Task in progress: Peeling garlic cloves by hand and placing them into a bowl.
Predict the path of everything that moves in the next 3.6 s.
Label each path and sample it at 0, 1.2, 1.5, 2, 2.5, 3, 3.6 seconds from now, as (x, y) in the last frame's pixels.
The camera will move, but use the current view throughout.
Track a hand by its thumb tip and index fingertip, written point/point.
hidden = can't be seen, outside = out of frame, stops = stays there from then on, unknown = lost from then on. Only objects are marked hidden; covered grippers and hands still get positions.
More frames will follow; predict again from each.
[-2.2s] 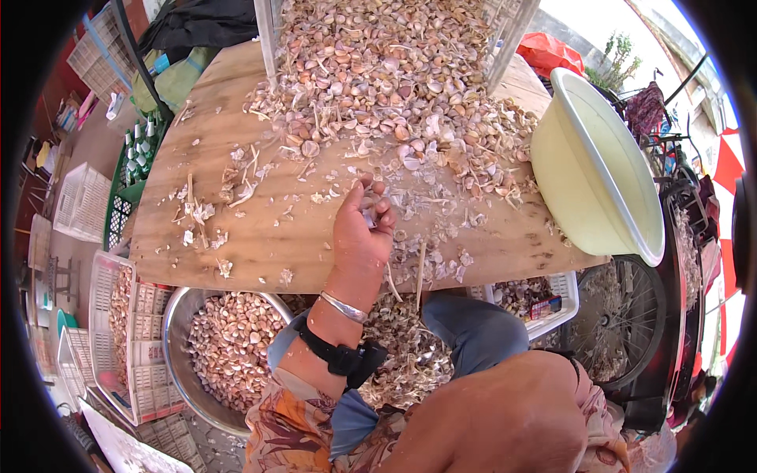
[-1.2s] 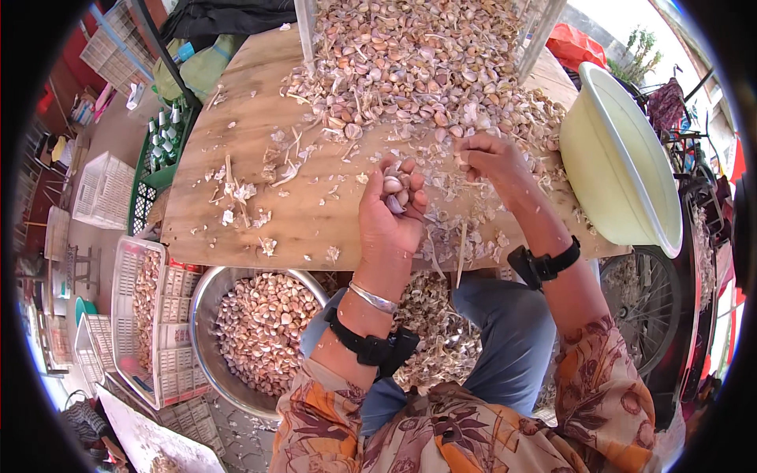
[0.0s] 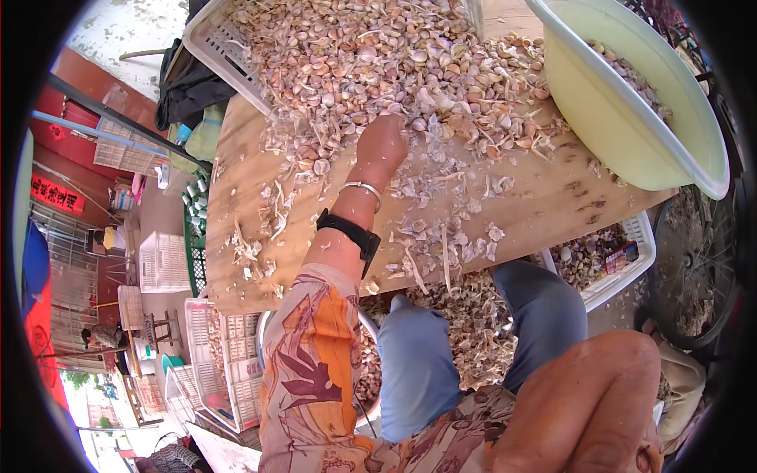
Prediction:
left hand: (403, 135)/(399, 128) outside (310, 387)/(298, 371) (298, 379)/(305, 363) (332, 375)/(329, 357) (366, 415)/(364, 404) (396, 116)/(391, 111)
right hand: outside (578, 332)/(572, 334) (550, 340)/(545, 343) (559, 322)/(554, 326) (551, 332)/(546, 335) (359, 397)/(345, 378) (484, 155)/(475, 157)

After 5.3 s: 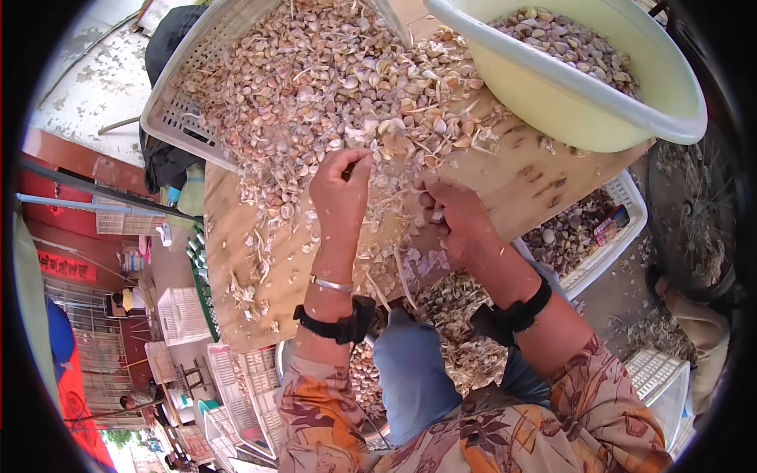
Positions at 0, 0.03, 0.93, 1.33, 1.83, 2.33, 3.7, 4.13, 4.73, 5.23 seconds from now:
handful of garlic cloves: (433, 209) (437, 204) (458, 159) (455, 162) (476, 166) (474, 167) hidden hidden hidden hidden
garlic clove: hidden hidden hidden hidden hidden (385, 180) hidden (317, 299) hidden hidden
dry garlic stem: hidden hidden hidden hidden hidden hidden (421, 191) (411, 204) (405, 220) (405, 220)
left hand: (373, 167)/(368, 157) (382, 158)/(379, 149) (371, 450)/(379, 415) outside (424, 145)/(417, 135) (387, 185)/(387, 169) outside (316, 314)/(303, 291) unknown
right hand: (429, 178)/(414, 182) (433, 176)/(418, 180) (463, 152)/(455, 147) (467, 150)/(453, 149) (495, 141)/(475, 144) (481, 147)/(474, 149) (428, 169)/(426, 176) (408, 179)/(405, 185) (396, 190)/(395, 197) (396, 192)/(395, 199)

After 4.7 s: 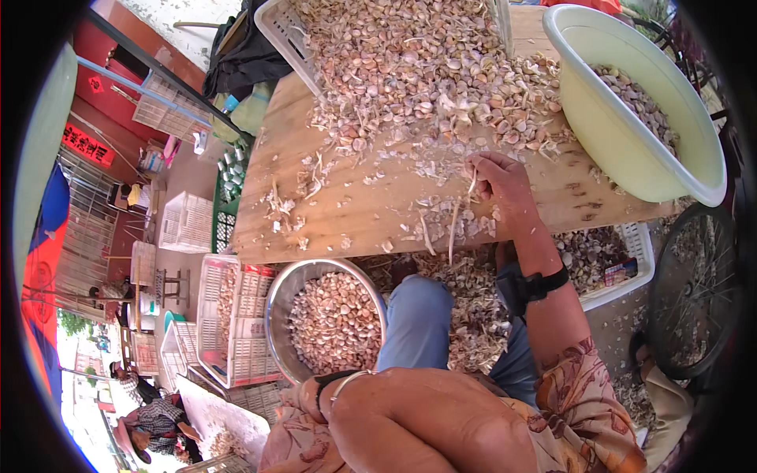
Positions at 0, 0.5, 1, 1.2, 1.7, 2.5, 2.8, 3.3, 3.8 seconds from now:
dry garlic stem: (472, 183) (473, 183) (473, 184) (474, 184) (476, 182) (463, 193) (477, 239) hidden hidden
left hand: outside outside outside outside outside (453, 186)/(452, 183) (327, 256)/(334, 248) (204, 302)/(214, 282) (448, 188)/(438, 169)
right hand: (476, 156)/(470, 162) (476, 157)/(471, 163) (476, 158)/(470, 164) (476, 158)/(470, 163) (480, 158)/(473, 162) (469, 168)/(462, 171) (473, 205)/(465, 210) (308, 304)/(300, 291) (463, 186)/(458, 158)

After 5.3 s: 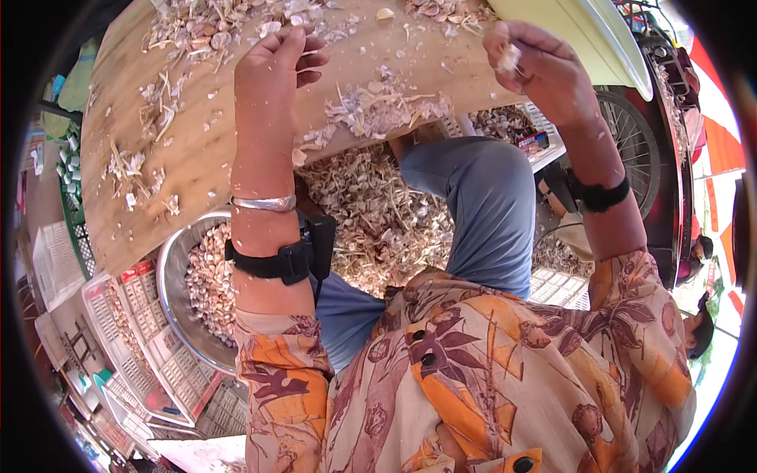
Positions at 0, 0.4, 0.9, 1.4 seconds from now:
left hand: (301, 31)/(311, 30) (395, 172)/(391, 174) (416, 202)/(413, 199) (419, 208)/(414, 199)
right hand: (514, 47)/(493, 37) (504, 184)/(499, 164) (522, 213)/(515, 193) (525, 207)/(519, 196)

